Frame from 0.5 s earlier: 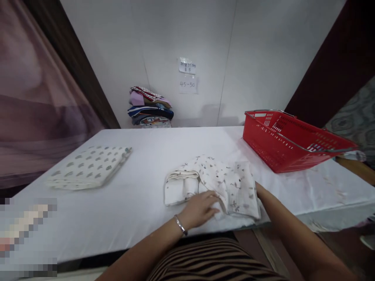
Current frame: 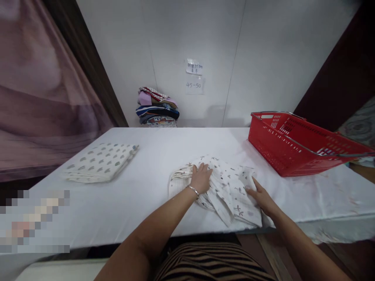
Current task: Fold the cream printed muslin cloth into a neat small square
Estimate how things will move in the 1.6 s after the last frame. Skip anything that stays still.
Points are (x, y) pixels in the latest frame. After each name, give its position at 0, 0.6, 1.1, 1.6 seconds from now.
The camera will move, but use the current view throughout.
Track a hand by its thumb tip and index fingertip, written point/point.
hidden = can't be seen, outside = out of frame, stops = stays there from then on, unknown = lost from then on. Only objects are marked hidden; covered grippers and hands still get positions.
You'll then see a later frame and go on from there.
cream printed muslin cloth: (218, 187) (198, 171) (201, 171) (197, 160)
left hand: (207, 183)/(212, 173) (157, 151)/(155, 147) (186, 168)/(187, 171) (165, 122)/(166, 120)
right hand: (247, 187)/(250, 175) (241, 162)/(239, 158) (220, 173)/(217, 171) (240, 152)/(239, 154)

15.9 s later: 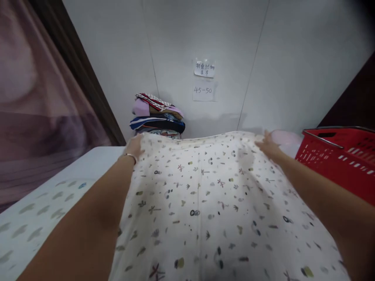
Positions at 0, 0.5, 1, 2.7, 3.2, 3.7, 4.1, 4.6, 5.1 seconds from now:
cream printed muslin cloth: hidden (196, 213) (197, 215) (216, 239) (205, 263) (248, 271) outside (247, 268) (231, 222)

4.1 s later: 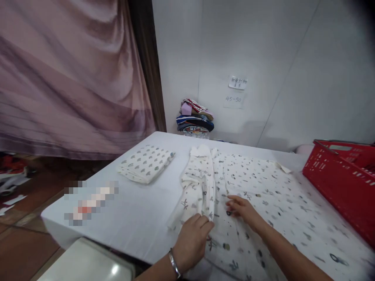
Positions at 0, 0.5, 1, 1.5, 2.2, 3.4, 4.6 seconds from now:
cream printed muslin cloth: (252, 195) (245, 192) (240, 185) (242, 188) (253, 210) (265, 216) (268, 217)
left hand: (206, 240)/(217, 233) (162, 248)/(176, 246) (199, 157)/(197, 159) (201, 161)/(200, 161) (210, 181)/(211, 181) (239, 210)/(244, 207) (242, 217)/(242, 215)
right hand: (228, 202)/(227, 197) (210, 173)/(215, 169) (211, 160)/(211, 162) (208, 162)/(212, 164) (231, 193)/(229, 184) (243, 214)/(243, 197) (248, 218)/(244, 202)

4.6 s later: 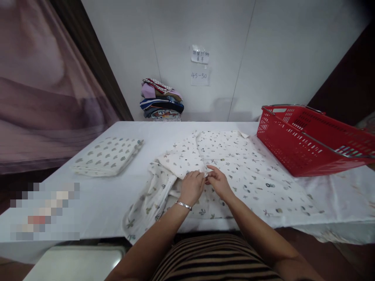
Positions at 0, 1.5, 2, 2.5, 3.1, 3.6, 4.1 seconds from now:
cream printed muslin cloth: (223, 173) (206, 180) (206, 180) (205, 180) (204, 179) (202, 178) (211, 184)
right hand: (207, 178)/(206, 168) (221, 165)/(217, 165) (230, 169)/(226, 169) (212, 182)/(206, 181) (204, 189)/(199, 189) (204, 183)/(199, 182) (190, 167)/(183, 166)

